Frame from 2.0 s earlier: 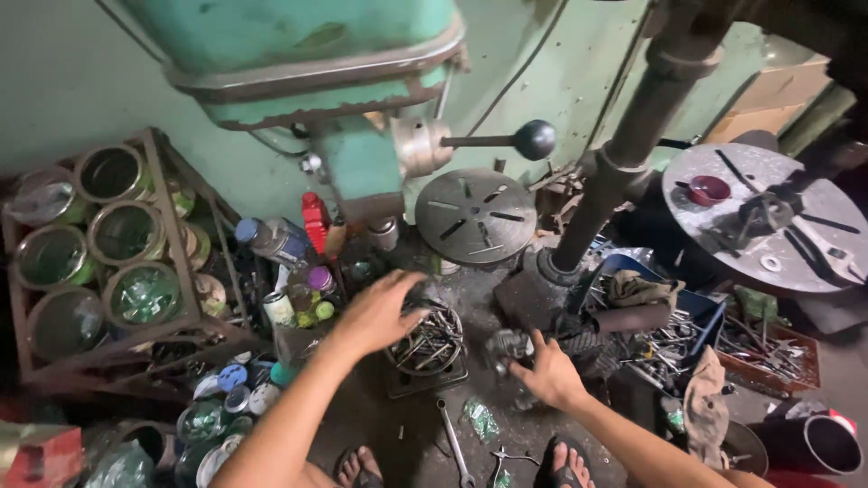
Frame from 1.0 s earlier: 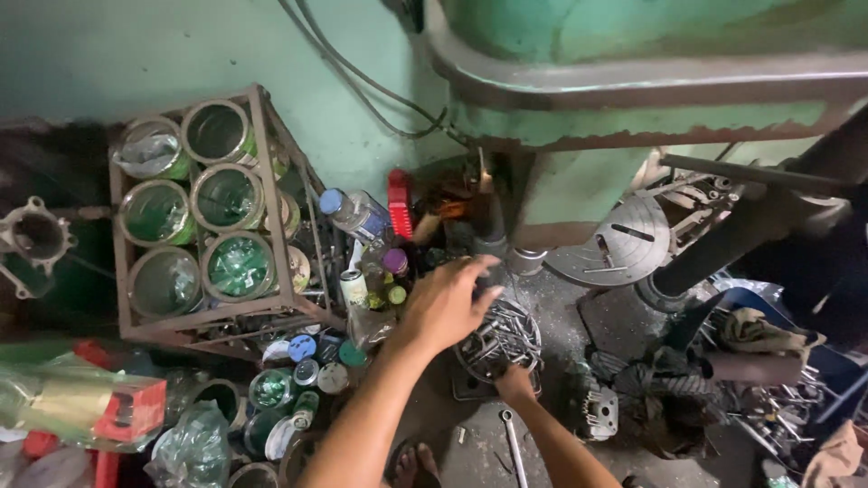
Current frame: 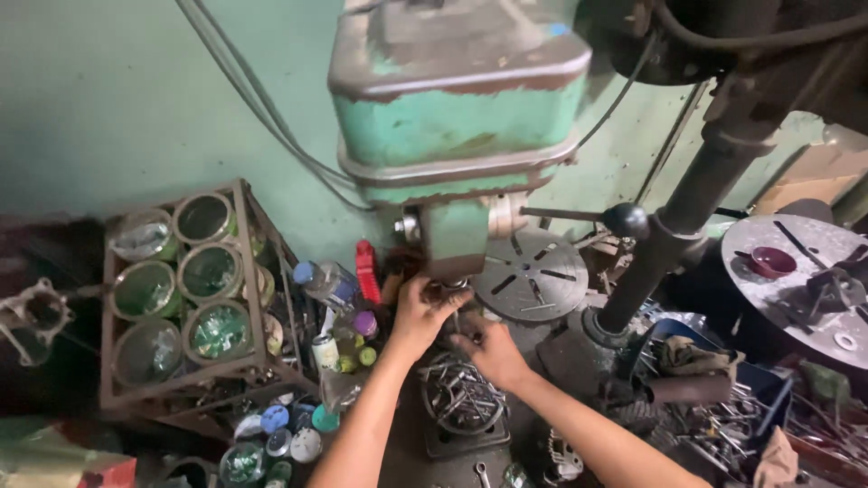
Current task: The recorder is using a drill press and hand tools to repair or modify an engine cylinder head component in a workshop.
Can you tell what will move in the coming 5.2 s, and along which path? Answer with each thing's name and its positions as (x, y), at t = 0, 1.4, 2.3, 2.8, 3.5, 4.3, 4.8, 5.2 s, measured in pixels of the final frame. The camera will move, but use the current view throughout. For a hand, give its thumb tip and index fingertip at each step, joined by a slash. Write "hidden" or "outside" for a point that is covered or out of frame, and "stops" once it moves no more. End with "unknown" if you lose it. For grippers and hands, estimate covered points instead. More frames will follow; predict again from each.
metal drill chuck: (452, 290) (447, 296) (447, 294) (447, 294) (443, 296) (440, 299) (445, 298) (442, 306)
left hand: (467, 300)/(460, 285) (461, 306)/(443, 271) (374, 266)/(371, 252) (358, 260)/(348, 252) (402, 273)/(424, 287) (408, 277)/(426, 276) (431, 301)/(437, 265) (445, 297)/(455, 283)
right hand: (456, 341)/(463, 330) (452, 334)/(452, 332) (453, 335)/(450, 305) (445, 327)/(443, 312) (447, 317)/(452, 283) (444, 327)/(451, 314) (442, 328)/(448, 315) (442, 340)/(440, 322)

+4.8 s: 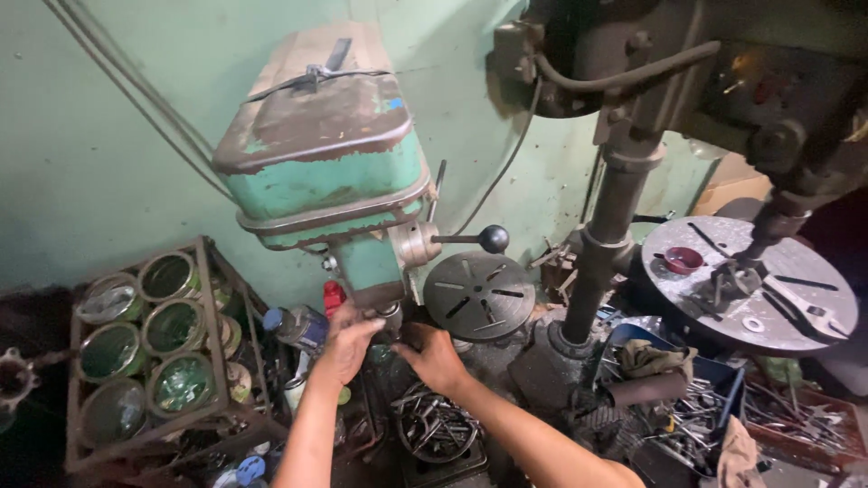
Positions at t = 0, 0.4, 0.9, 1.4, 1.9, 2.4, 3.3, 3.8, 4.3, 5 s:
metal drill chuck: (389, 319) (392, 327) (395, 324) (391, 322) (394, 316) (394, 313) (401, 309) (398, 308) (402, 310) (408, 311)
left hand: (378, 323)/(382, 290) (396, 319)/(404, 305) (403, 312)/(401, 295) (410, 316)/(410, 297) (418, 315)/(405, 296) (418, 299)/(393, 290) (416, 320)/(414, 293) (421, 293)/(408, 295) (386, 339)/(387, 336) (427, 347)/(430, 348)
right hand: (396, 348)/(402, 336) (399, 359)/(396, 343) (397, 360)/(393, 339) (405, 356)/(403, 343) (411, 353)/(406, 339) (409, 352)/(406, 332) (473, 335)/(483, 323) (447, 348)/(444, 344) (426, 335)/(428, 326) (427, 299)/(415, 284)

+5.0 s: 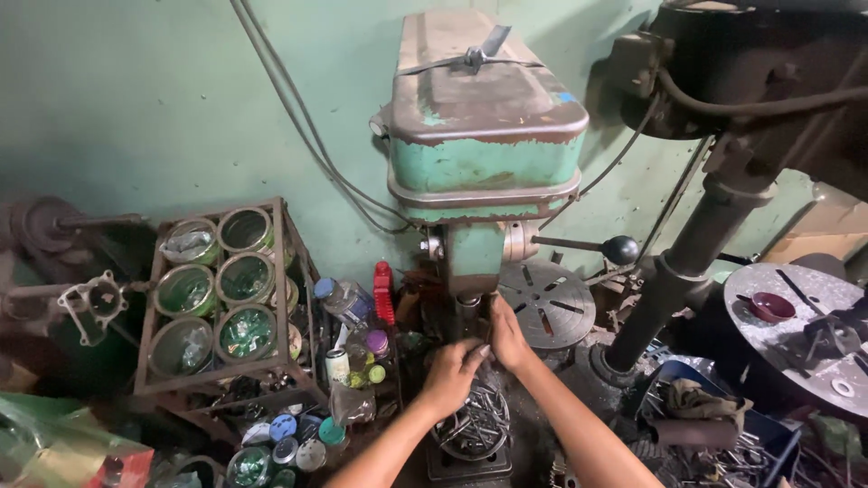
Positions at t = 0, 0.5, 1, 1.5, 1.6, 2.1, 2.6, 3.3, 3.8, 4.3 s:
left hand: (485, 348)/(485, 350) (477, 337)/(474, 356) (469, 336)/(474, 354) (466, 332)/(466, 345) (495, 310)/(491, 320) (524, 343)/(507, 363) (407, 315)/(392, 337) (437, 354)/(422, 353) (458, 355)/(439, 308) (486, 306)/(478, 299)
right hand: (490, 301)/(477, 285) (495, 298)/(474, 295) (492, 299)/(481, 293) (492, 294)/(478, 292) (492, 293)/(473, 291) (497, 288)/(480, 289) (503, 303)/(500, 305) (461, 431)/(457, 418) (491, 397)/(480, 399) (527, 405)/(531, 391)

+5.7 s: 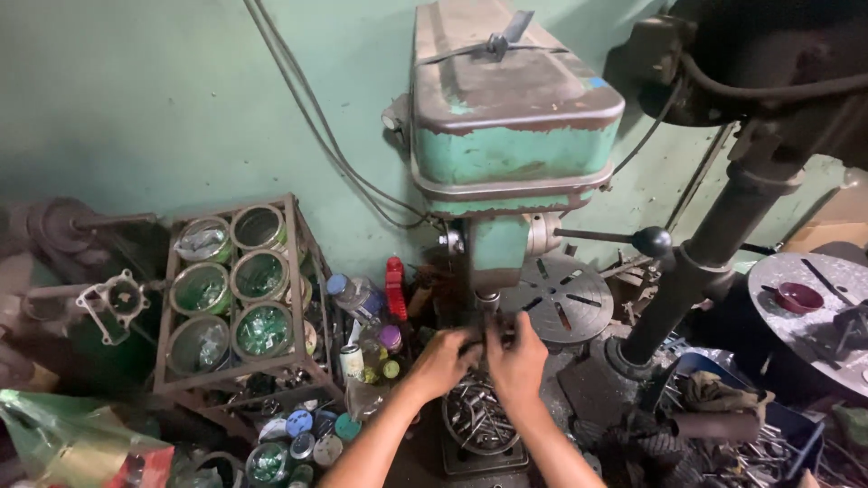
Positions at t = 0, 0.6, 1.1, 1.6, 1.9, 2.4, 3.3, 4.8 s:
left hand: (479, 351)/(482, 335) (478, 330)/(480, 341) (483, 333)/(476, 338) (482, 327)/(485, 341) (480, 330)/(485, 346) (476, 328)/(475, 346) (474, 331)/(474, 347) (478, 427)/(471, 416)
right hand: (495, 322)/(508, 325) (511, 292)/(494, 292) (522, 294)/(503, 292) (510, 298)/(495, 293) (512, 301)/(503, 282) (506, 305)/(499, 291) (506, 305)/(495, 290) outside

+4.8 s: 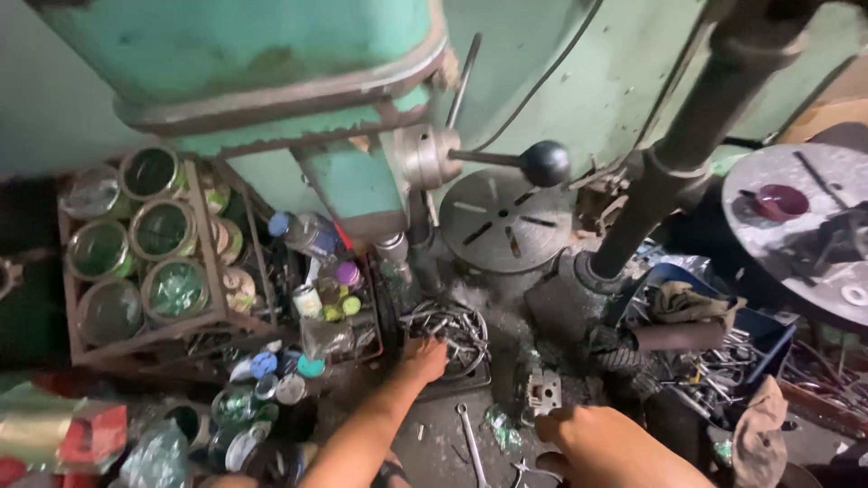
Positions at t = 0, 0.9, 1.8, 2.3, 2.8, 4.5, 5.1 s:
finned metal cylinder head: (542, 394) (545, 394) (533, 360) (548, 413) (604, 421) (647, 402) (614, 393)
small maroon bowl: (781, 203) (781, 203) (781, 203) (781, 203) (781, 203) (534, 250) (535, 262)
left hand: (446, 359)/(440, 349) (412, 386)/(413, 353) (475, 419)/(505, 353) (507, 443)/(555, 445) (571, 474)/(615, 453) (529, 265)/(526, 232) (528, 277)/(532, 243)
right hand: (549, 474)/(552, 446) (552, 400)/(580, 384) (563, 363)/(550, 356) (578, 407)/(555, 395) (639, 421)/(593, 397) outside/(696, 463) (671, 398)/(626, 375)

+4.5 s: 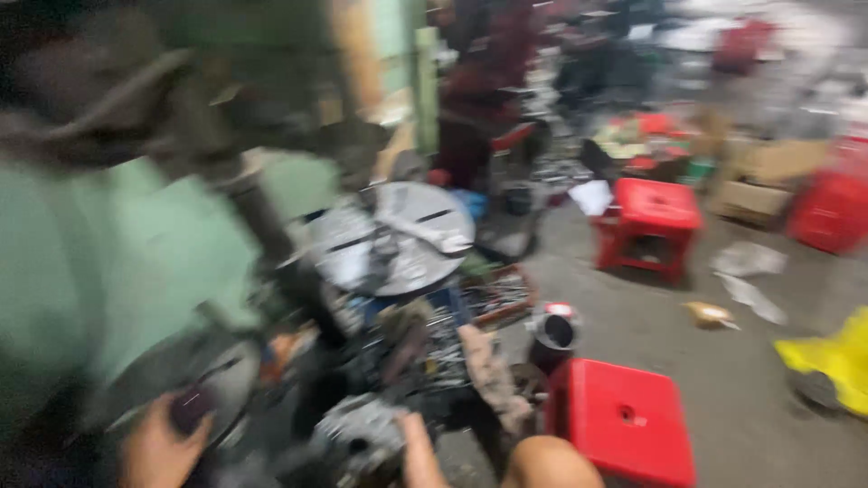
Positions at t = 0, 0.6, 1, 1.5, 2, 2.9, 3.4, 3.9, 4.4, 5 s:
finned metal cylinder head: (362, 436) (328, 462) (329, 475) (320, 477) (312, 482) outside outside outside outside outside
small maroon bowl: (191, 408) (187, 425) (191, 422) (187, 421) (184, 420) (173, 425) stops
left hand: (209, 417)/(182, 393) (206, 434)/(182, 405) (213, 434)/(207, 416) (211, 434)/(205, 417) (209, 427)/(183, 404) outside outside outside/(214, 463) (220, 427)/(198, 412) (214, 420)/(200, 402)
right hand: (447, 437)/(423, 438) (358, 425)/(330, 436) (356, 434)/(336, 446) (349, 439)/(326, 448) (340, 445)/(320, 453) outside outside (301, 482)/outside (319, 468)/outside (319, 467)/outside

